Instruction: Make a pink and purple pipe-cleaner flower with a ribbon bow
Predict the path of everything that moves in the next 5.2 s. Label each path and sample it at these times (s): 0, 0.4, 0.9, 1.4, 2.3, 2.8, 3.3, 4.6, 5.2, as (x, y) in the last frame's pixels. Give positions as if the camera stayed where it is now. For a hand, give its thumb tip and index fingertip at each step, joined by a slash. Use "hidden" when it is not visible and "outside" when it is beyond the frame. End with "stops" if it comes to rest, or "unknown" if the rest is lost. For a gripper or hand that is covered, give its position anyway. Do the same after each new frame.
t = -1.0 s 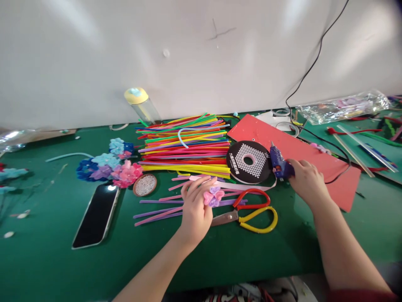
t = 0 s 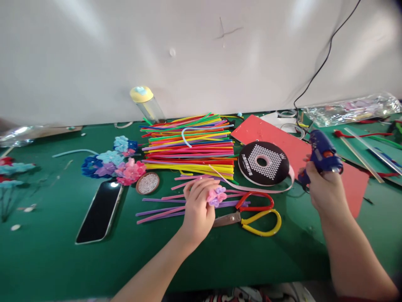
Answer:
pink and purple pipe-cleaner flower: (217, 196) (213, 193) (210, 189) (215, 193) stops
blue hot glue gun: (322, 156) (297, 170) (276, 212) (264, 219) (263, 220) stops
left hand: (208, 194)/(222, 189) (205, 192)/(219, 185) (200, 188)/(211, 184) (206, 188)/(216, 190) (207, 189)/(217, 190) (208, 190)/(218, 189) (208, 189)/(218, 190) (205, 191)/(218, 194) (205, 190)/(217, 195)
right hand: (306, 161)/(307, 157) (287, 184)/(288, 169) (286, 223)/(265, 199) (267, 221)/(253, 208) (272, 217)/(258, 212) (274, 218)/(260, 214) stops

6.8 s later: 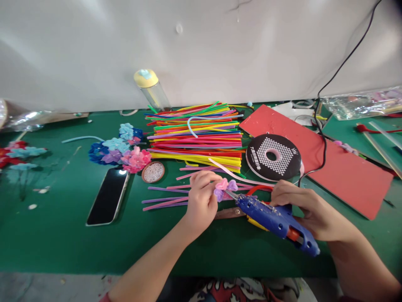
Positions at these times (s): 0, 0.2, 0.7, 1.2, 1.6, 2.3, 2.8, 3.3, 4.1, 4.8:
pink and purple pipe-cleaner flower: (224, 189) (224, 189) (224, 189) (224, 188) (224, 187) (224, 187) (226, 188) (225, 187) (224, 188) (213, 170)
blue hot glue gun: (276, 221) (277, 222) (277, 222) (274, 222) (277, 221) (280, 223) (279, 223) (277, 225) (277, 225) (279, 208)
left hand: (214, 185)/(226, 187) (214, 185)/(226, 187) (215, 185)/(226, 188) (215, 184)/(226, 187) (214, 184)/(226, 186) (214, 184)/(225, 186) (214, 184)/(227, 188) (213, 184)/(226, 189) (213, 186)/(226, 187) (203, 175)/(210, 177)
right hand: (284, 217)/(271, 212) (285, 218)/(272, 213) (283, 218)/(272, 213) (283, 212)/(263, 205) (282, 214)/(262, 201) (285, 215)/(264, 202) (285, 215)/(263, 203) (284, 214)/(263, 205) (285, 213)/(264, 204) (289, 205)/(268, 191)

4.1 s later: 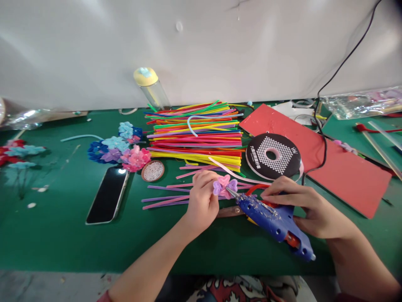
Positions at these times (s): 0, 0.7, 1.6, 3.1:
pink and purple pipe-cleaner flower: (224, 186) (213, 169) (222, 175) (216, 168)
blue hot glue gun: (276, 223) (278, 206) (307, 161) (309, 171)
left hand: (213, 185)/(226, 186) (203, 174)/(210, 176) (216, 179)/(219, 179) (212, 174)/(214, 174)
right hand: (285, 212)/(264, 203) (289, 203)/(268, 189) (297, 169)/(297, 158) unknown

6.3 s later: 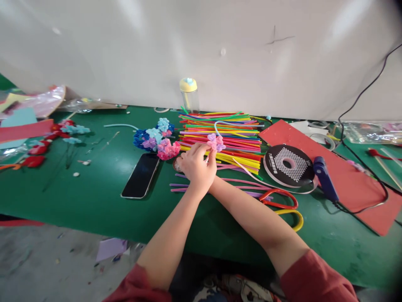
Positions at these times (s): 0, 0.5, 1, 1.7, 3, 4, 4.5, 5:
pink and purple pipe-cleaner flower: (215, 143) (216, 143) (209, 141) (246, 168) (252, 170) stops
left hand: (215, 147)/(213, 149) (215, 147)/(213, 148) (211, 147)/(210, 146) (239, 169)/(244, 173) (244, 175)/(250, 179) stops

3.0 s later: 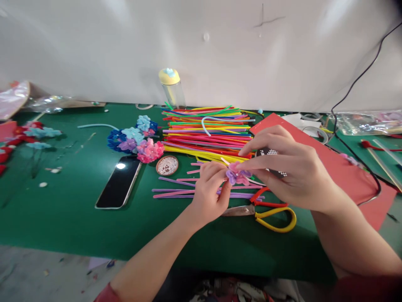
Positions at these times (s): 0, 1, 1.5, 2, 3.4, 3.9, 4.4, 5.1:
pink and purple pipe-cleaner flower: (237, 174) (238, 173) (237, 172) (237, 172) (225, 171) (163, 138) (182, 149) (183, 156)
left hand: (230, 179)/(237, 183) (232, 178)/(238, 179) (232, 178)/(239, 182) (231, 178)/(237, 180) (220, 165)/(223, 167) (161, 140)/(165, 138) (176, 151)/(186, 148) (172, 157)/(185, 148)
right hand: (253, 166)/(239, 173) (253, 168)/(246, 178) (254, 166)/(247, 177) (255, 166)/(242, 173) (259, 167)/(248, 167) unknown

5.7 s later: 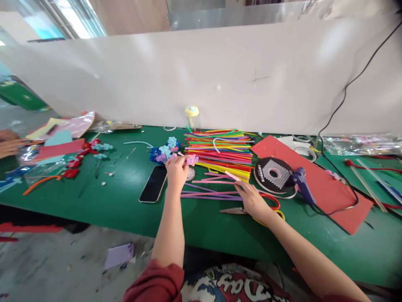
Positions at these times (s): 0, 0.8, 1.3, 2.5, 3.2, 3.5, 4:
pink and purple pipe-cleaner flower: (192, 160) (174, 190) stops
long pink pipe cleaner: (217, 182) (270, 145) (271, 177) (240, 196) (237, 189) (242, 171) (246, 144)
left hand: (186, 162)/(190, 157) (162, 190)/(173, 181) (167, 177)/(148, 165) (209, 196)/(218, 195) (191, 198)/(200, 196) (203, 194)/(208, 196) (235, 176)/(239, 179)
right hand: (243, 194)/(232, 187) (267, 174)/(262, 161) (270, 185)/(263, 177) (251, 201)/(243, 195) (279, 190)/(274, 187) (272, 187)/(273, 187) (253, 171)/(254, 173)

